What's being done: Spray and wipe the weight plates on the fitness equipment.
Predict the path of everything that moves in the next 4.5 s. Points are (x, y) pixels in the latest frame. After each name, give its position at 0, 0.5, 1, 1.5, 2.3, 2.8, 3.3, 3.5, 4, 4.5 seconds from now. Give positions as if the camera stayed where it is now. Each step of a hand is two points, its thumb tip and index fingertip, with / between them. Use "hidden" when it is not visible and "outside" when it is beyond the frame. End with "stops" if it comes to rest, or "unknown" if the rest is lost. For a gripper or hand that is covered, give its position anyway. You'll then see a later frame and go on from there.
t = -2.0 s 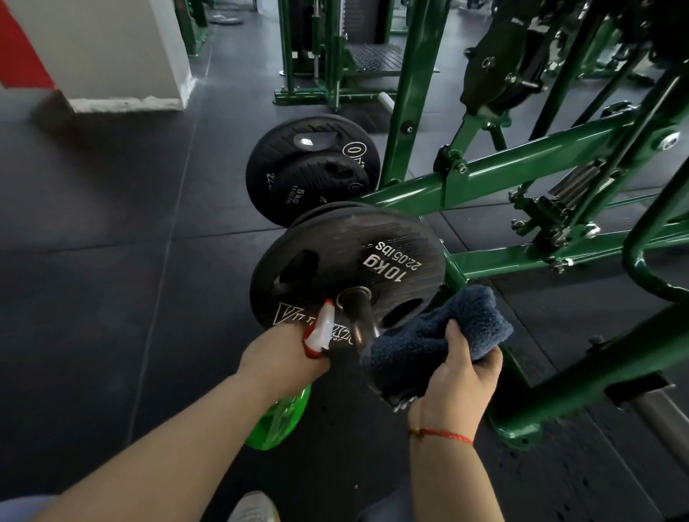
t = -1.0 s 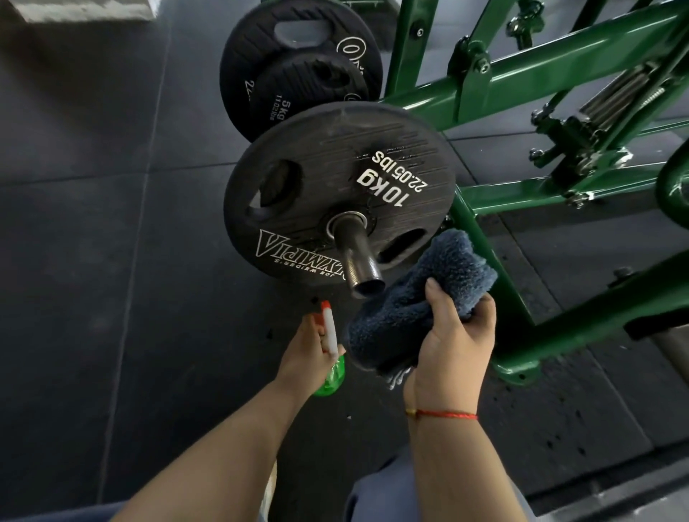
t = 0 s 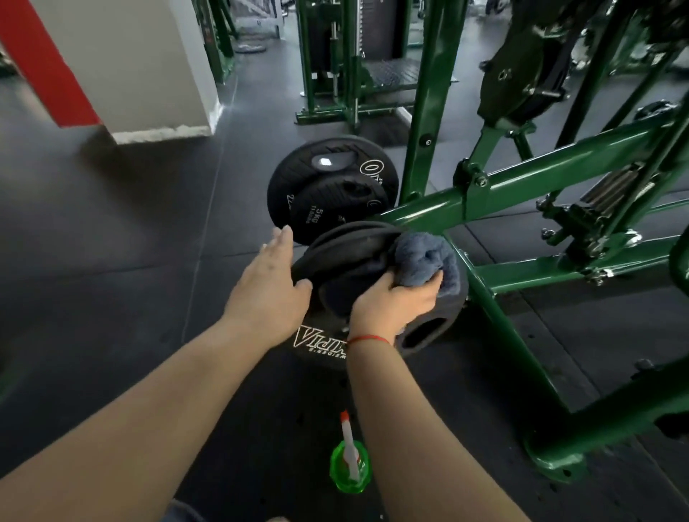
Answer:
dark blue cloth: (407, 267) (428, 286) (365, 280) (413, 287) (358, 288) (420, 288) (402, 306) (444, 328) (451, 298) (453, 295)
left hand: (308, 280)/(286, 220) (317, 280)/(328, 221) (312, 279)/(332, 219) (313, 288)/(332, 222) (306, 295)/(327, 227) (302, 295)/(327, 227) (306, 298)/(328, 227) (306, 301)/(328, 227) (309, 305)/(324, 230) (301, 308)/(314, 237)
right hand: (391, 271)/(435, 269) (422, 301)/(453, 293) (349, 307)/(369, 276) (407, 302)/(427, 284) (359, 324)/(356, 290) (431, 302)/(426, 273) (409, 319)/(401, 293) (446, 334)/(440, 310) (458, 314)/(464, 283) (458, 297)/(463, 272)

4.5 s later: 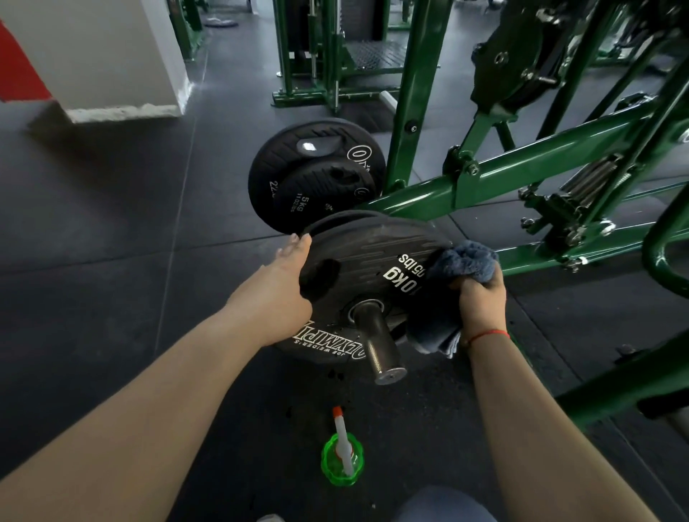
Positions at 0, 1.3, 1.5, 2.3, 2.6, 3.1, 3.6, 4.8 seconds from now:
dark blue cloth: (449, 285) (435, 260) (390, 263) (371, 299) (394, 303) (417, 294) (392, 288) (382, 218)
left hand: (295, 303)/(307, 227) (275, 281)/(282, 222) (277, 283)/(289, 228) (285, 279)/(294, 233) (283, 281)/(286, 226) (288, 276)/(288, 222) (291, 284)/(294, 234) (313, 280)/(287, 230)
right hand: (454, 288)/(459, 262) (433, 268)/(448, 241) (373, 288)/(395, 251) (370, 325)/(369, 298) (354, 343)/(332, 332) (428, 297)/(428, 276) (396, 319)/(394, 283) (387, 224)/(378, 195)

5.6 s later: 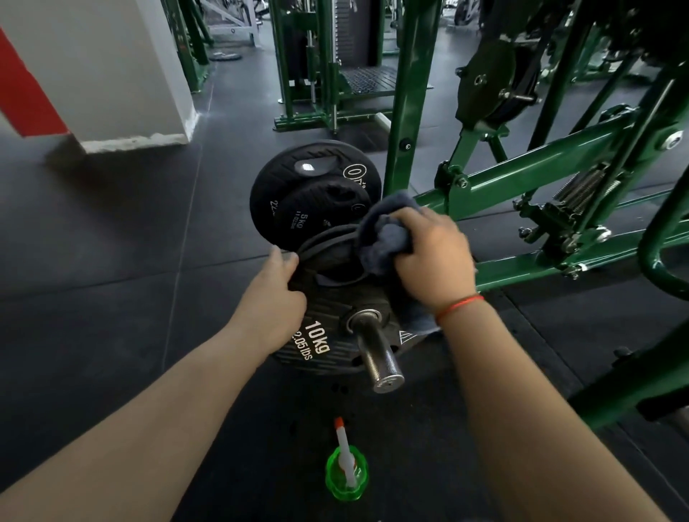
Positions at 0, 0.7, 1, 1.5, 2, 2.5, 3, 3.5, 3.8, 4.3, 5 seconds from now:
dark blue cloth: (388, 242) (370, 295) (376, 297) (448, 332) (438, 321) (438, 302) (431, 293) (344, 222) (415, 235) (434, 264) (295, 242)
left hand: (292, 300)/(276, 240) (280, 301)/(288, 247) (284, 303)/(286, 248) (282, 306)/(280, 246) (282, 307)/(281, 246) (287, 307)/(284, 242) (292, 309)/(285, 242) (289, 307)/(281, 246) (284, 303)/(282, 244) (286, 305)/(270, 255) (270, 297)/(241, 243)
right hand: (403, 252)/(389, 224) (379, 324)/(378, 298) (334, 332)/(316, 327) (449, 341)/(439, 319) (450, 331)/(452, 307) (448, 304)/(457, 284) (436, 287)/(447, 266) (340, 243)/(344, 209) (413, 214)/(420, 212) (444, 238)/(449, 240) (301, 269)/(301, 235)

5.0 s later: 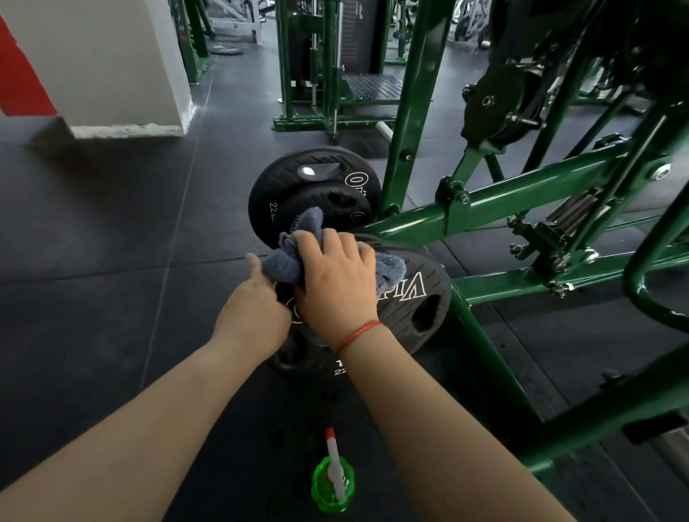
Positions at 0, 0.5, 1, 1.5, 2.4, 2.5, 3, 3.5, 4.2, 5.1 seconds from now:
dark blue cloth: (299, 250) (409, 264) (384, 236) (417, 313) (350, 302) (348, 304) (360, 282) (389, 319) (388, 240) (425, 346)
left hand: (271, 304)/(244, 247) (263, 311)/(272, 297) (261, 317)/(270, 278) (273, 306)/(297, 253) (276, 300)/(294, 252) (272, 302)/(293, 254) (260, 314)/(289, 257) (271, 306)/(295, 253) (335, 295)/(317, 242) (326, 293)/(325, 233)
right hand: (304, 277)/(306, 243) (406, 241)/(417, 227) (362, 265)/(386, 221) (409, 346)/(406, 305) (352, 319)/(336, 294) (340, 325)/(326, 296) (369, 303)/(363, 269) (357, 367)/(335, 348) (376, 250)/(389, 219) (447, 339)/(457, 347)

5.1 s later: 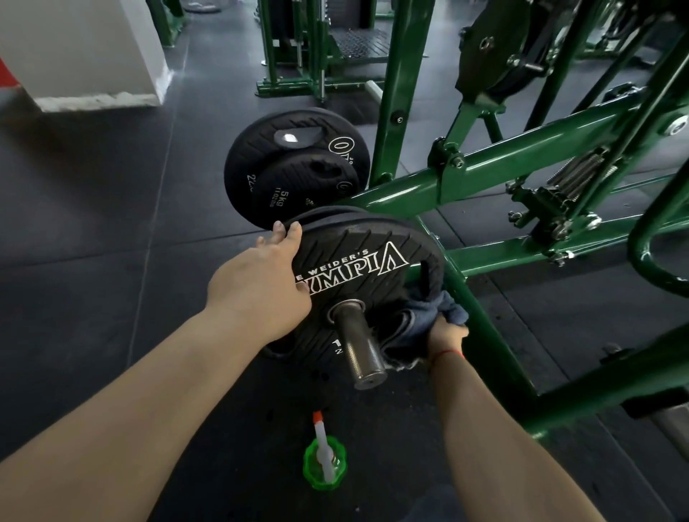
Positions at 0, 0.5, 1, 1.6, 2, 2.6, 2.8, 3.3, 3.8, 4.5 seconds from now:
dark blue cloth: (418, 323) (423, 304) (401, 283) (397, 338) (418, 313) (423, 325) (418, 327) (324, 366) (258, 347) (274, 234)
black 10 kg Olympia weight plate: (347, 294) (346, 293) (342, 296) (345, 294) (343, 294) (344, 295) (343, 294) (340, 291) (338, 294) (333, 303)
left hand: (302, 274)/(298, 206) (301, 277)/(298, 208) (303, 280)/(297, 209) (302, 275)/(296, 209) (303, 280)/(298, 209) (289, 275)/(289, 212) (286, 278)/(286, 213) (253, 293)/(274, 225) (210, 281)/(214, 226) (202, 274)/(203, 236)
right hand: (440, 315)/(451, 323) (410, 327)/(460, 304) (407, 303)/(421, 272) (408, 340)/(406, 311) (407, 328)/(448, 314) (434, 320)/(459, 309) (427, 321)/(453, 306) (350, 351)/(346, 352) (273, 319)/(292, 308) (292, 258)/(269, 215)

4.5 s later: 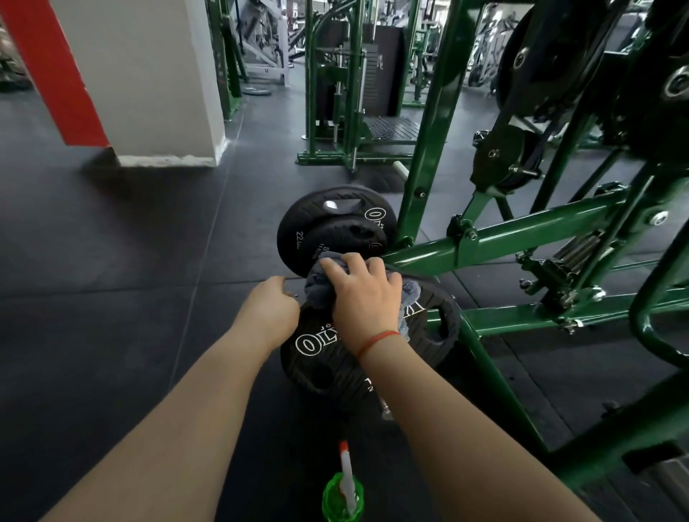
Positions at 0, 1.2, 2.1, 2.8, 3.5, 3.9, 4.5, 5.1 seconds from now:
dark blue cloth: (332, 280) (357, 256) (445, 291) (360, 270) (370, 358) (393, 390) (397, 392) (409, 398)
left hand: (280, 305)/(278, 277) (297, 323)/(301, 307) (309, 341)/(313, 293) (311, 312)/(328, 288) (321, 371)/(346, 351) (305, 432)/(309, 414) (356, 499)/(338, 443) (353, 472)/(358, 465)
right hand: (343, 299)/(329, 266) (368, 277)/(354, 233) (457, 296)/(443, 262) (373, 286)/(359, 242) (377, 351)/(389, 321) (383, 365)/(401, 353) (388, 369)/(409, 354) (419, 383)/(417, 362)

